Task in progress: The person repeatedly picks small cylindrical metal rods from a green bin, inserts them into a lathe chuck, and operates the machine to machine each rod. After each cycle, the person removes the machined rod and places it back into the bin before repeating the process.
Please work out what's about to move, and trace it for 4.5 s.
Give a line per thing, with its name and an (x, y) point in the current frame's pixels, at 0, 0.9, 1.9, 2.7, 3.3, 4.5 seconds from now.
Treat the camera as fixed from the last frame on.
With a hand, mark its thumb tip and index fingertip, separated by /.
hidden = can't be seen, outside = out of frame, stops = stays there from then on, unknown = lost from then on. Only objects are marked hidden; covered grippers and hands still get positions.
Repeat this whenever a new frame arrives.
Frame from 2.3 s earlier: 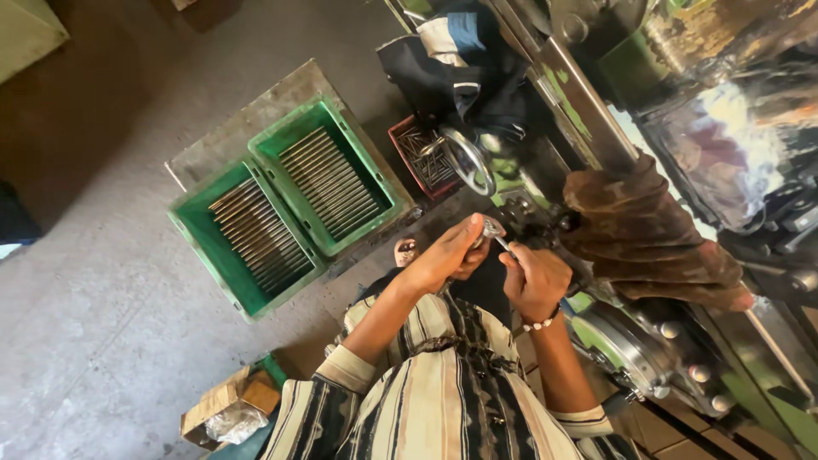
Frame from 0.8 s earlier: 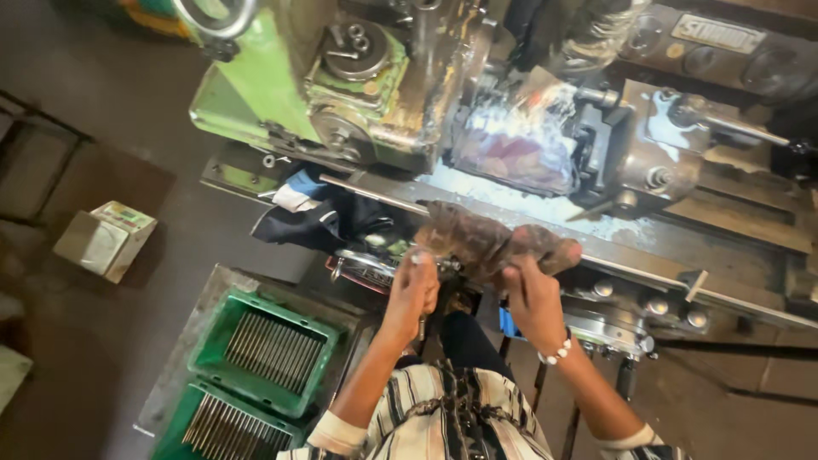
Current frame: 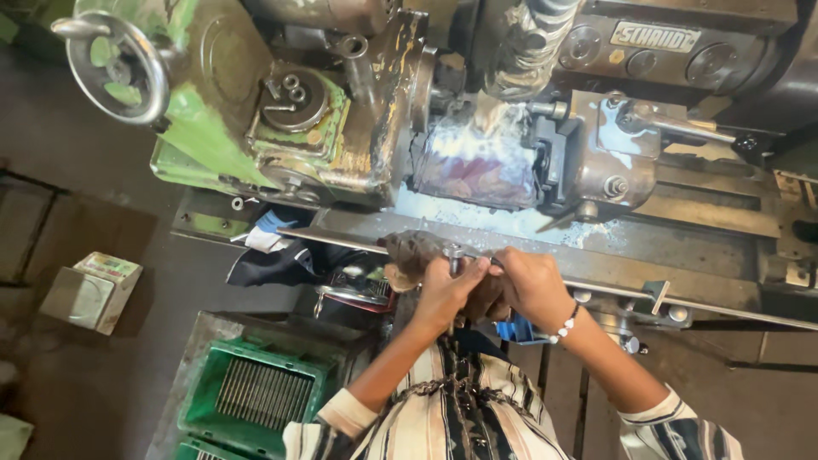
steel rod: (452, 287) (483, 207) (510, 140) (507, 120) (502, 113) (498, 97)
steel rod: (496, 105) (496, 105) (496, 105) (507, 137) (497, 132) (495, 122)
round metal drive collar: (454, 253) (481, 188) (482, 115) (481, 107) (473, 103) (465, 98)
round metal drive collar: hidden hidden (471, 89) (471, 121) (461, 123) (456, 118)
small metal key wrench: (483, 259) (526, 192) hidden hidden hidden hidden
left hand: (483, 258)/(478, 270) (508, 190)/(501, 208) (510, 108)/(504, 102) (492, 95)/(489, 92) (481, 96)/(473, 96) (469, 87)/(474, 86)
right hand: (496, 269)/(497, 256) (527, 187)/(548, 210) (697, 132)/(741, 122) (720, 135)/(743, 133) (722, 137)/(742, 137) (716, 152)/(737, 154)

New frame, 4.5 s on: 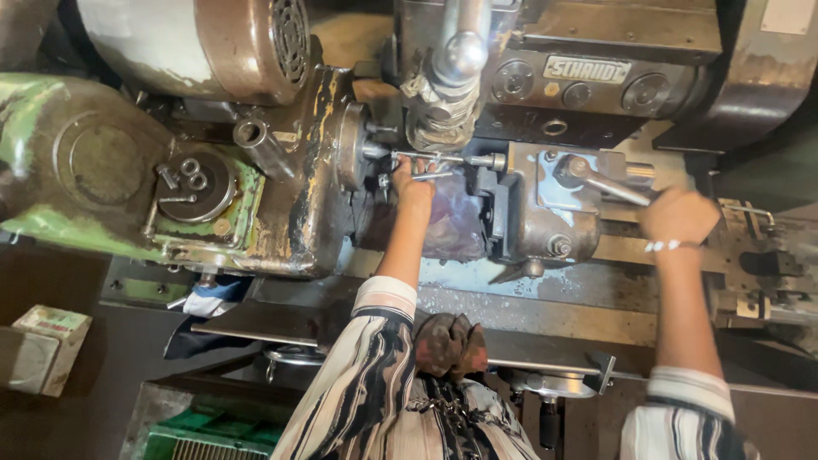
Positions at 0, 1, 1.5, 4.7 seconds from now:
steel rod: (431, 176) (333, 205) (244, 415) hidden
round metal drive collar: (385, 183) (350, 209) (247, 421) hidden
left hand: (398, 147)/(403, 146) (362, 216)/(351, 209) (266, 410)/(253, 408) outside
right hand: (645, 208)/(666, 209) (528, 328)/(534, 319) (351, 397)/(350, 404) (401, 423)/(401, 418)

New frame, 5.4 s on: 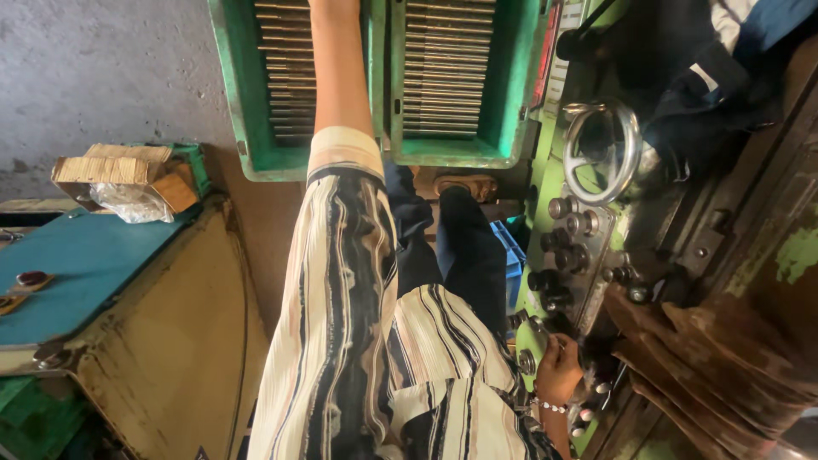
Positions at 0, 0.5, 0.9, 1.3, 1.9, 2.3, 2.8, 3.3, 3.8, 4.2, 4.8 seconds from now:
steel rod: hidden hidden (336, 134) (449, 223) (681, 406) (636, 373) (669, 383) (683, 427) outside outside (809, 346)
round metal drive collar: hidden outside (424, 88) (510, 191) (693, 408) (598, 442) (721, 376) (741, 426) outside outside outside
small metal key wrench: (539, 327) (543, 317) (542, 292) (634, 306) (658, 404) (698, 424) (742, 446) outside outside outside hidden
right hand: (554, 337)/(557, 335) (553, 324)/(554, 321) (550, 297)/(552, 296) (626, 294)/(624, 292) (661, 424)/(654, 412) (573, 385)/(561, 403) (731, 452)/(746, 457) outside outside outside outside

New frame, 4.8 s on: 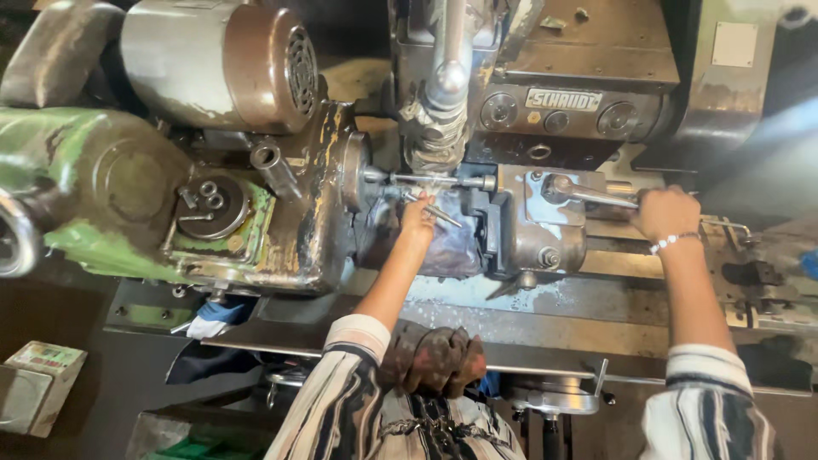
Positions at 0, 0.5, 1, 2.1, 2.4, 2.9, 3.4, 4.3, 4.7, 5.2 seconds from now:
steel rod: (426, 179) (434, 184) (433, 206) (427, 202) (431, 201) (424, 189) (422, 189) (339, 250) (280, 441) outside
steel rod: (437, 212) (436, 214) (430, 195) (429, 195) (431, 194) (429, 183) stops
round metal drive collar: (392, 178) (392, 191) (392, 204) (389, 211) (391, 210) (385, 204) (385, 203) (340, 231) (282, 436) outside
round metal drive collar: (413, 195) (409, 191) (406, 186) (404, 187) (407, 185) (398, 180) (396, 179) (393, 191) hidden hidden
left hand: (432, 188)/(424, 182) (422, 167)/(425, 176) (411, 181)/(406, 182) (405, 181)/(401, 183) (408, 181)/(406, 180) (399, 175)/(399, 174) (399, 176)/(400, 171) (356, 259)/(343, 249) (299, 426)/(281, 426) (307, 444)/outside
right hand: (618, 209)/(643, 202) (634, 217)/(642, 222) (628, 204)/(643, 206) (630, 205)/(642, 206) (629, 206)/(641, 205) (632, 203)/(645, 205) (633, 224)/(650, 224) (546, 346)/(548, 353) (432, 401)/(434, 411) (336, 427)/(329, 439)

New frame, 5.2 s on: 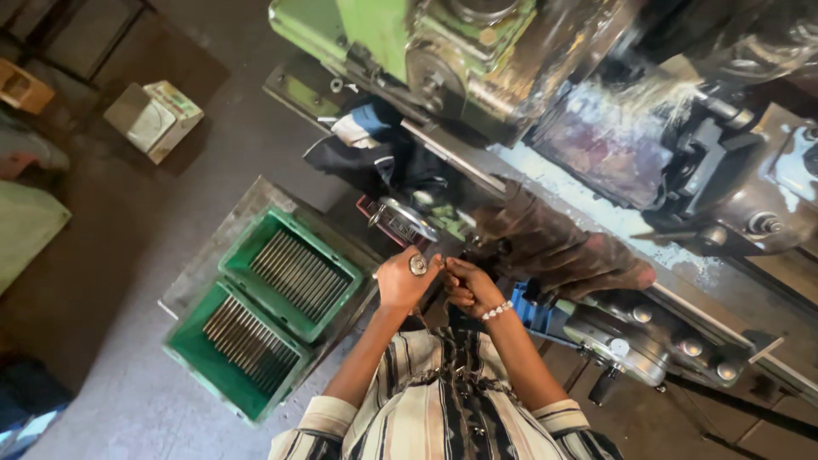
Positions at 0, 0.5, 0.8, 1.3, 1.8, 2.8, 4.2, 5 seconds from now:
steel rod: (417, 266) (358, 283) (353, 282) (404, 313) (337, 287) hidden hidden hidden
steel rod: hidden hidden hidden hidden hidden hidden (360, 267) (417, 297)
round metal drive collar: (418, 264) (403, 298) (396, 292) (401, 268) hidden hidden hidden (422, 290)
small metal key wrench: hidden hidden hidden (416, 268) (505, 274) hidden (431, 272) (452, 301)
left hand: (439, 256)/(417, 265) (407, 288)/(396, 293) (397, 286)/(390, 291) (402, 269)/(410, 287) (338, 280)/(344, 268) (296, 300)/(293, 289) (361, 274)/(361, 266) (418, 294)/(430, 283)
right hand: (452, 261)/(443, 266) (417, 291)/(427, 309) (412, 293)/(418, 315) (414, 268)/(416, 264) (497, 273)/(502, 269) (497, 282)/(501, 280) (424, 271)/(426, 267) (458, 305)/(461, 298)

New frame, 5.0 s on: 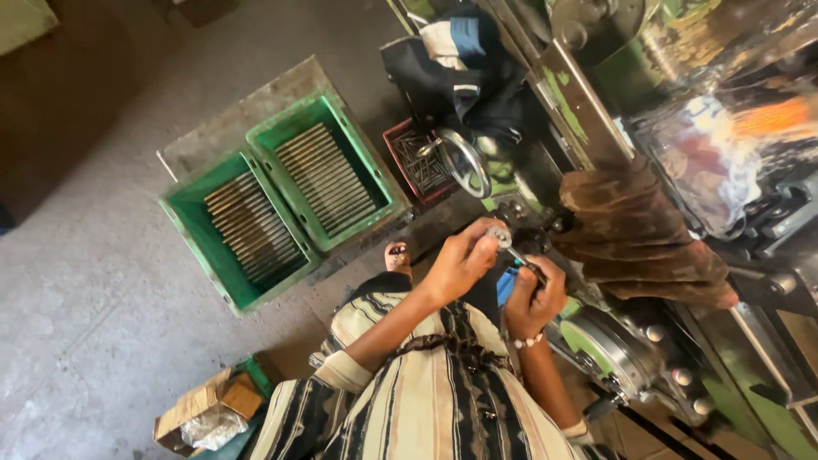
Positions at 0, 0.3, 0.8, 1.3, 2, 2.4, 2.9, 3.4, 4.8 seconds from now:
steel rod: hidden hidden hidden (811, 116) (811, 116) (811, 116) (811, 116) (811, 116) (756, 137)
steel rod: (489, 243) (509, 267) (490, 256) (567, 232) (671, 246) (774, 206) outside (765, 203) (771, 135)
round metal drive collar: (498, 236) (529, 267) (561, 234) (588, 207) (698, 227) (800, 192) outside outside (759, 102)
round metal drive collar: hidden hidden hidden hidden hidden hidden outside outside (753, 111)
small metal key wrench: (521, 259) hidden hidden hidden (733, 250) outside hidden hidden hidden
left hand: (496, 239)/(506, 232) (526, 288)/(523, 246) (522, 338)/(537, 308) (612, 225)/(595, 218) (723, 242)/(687, 254) (807, 218)/(789, 225) outside outside/(812, 188) (773, 103)/(762, 102)
right hand: (528, 265)/(531, 260) (553, 270)/(529, 276) (505, 306)/(513, 331) (627, 261)/(628, 257) (729, 262)/(752, 258) outside outside outside outside

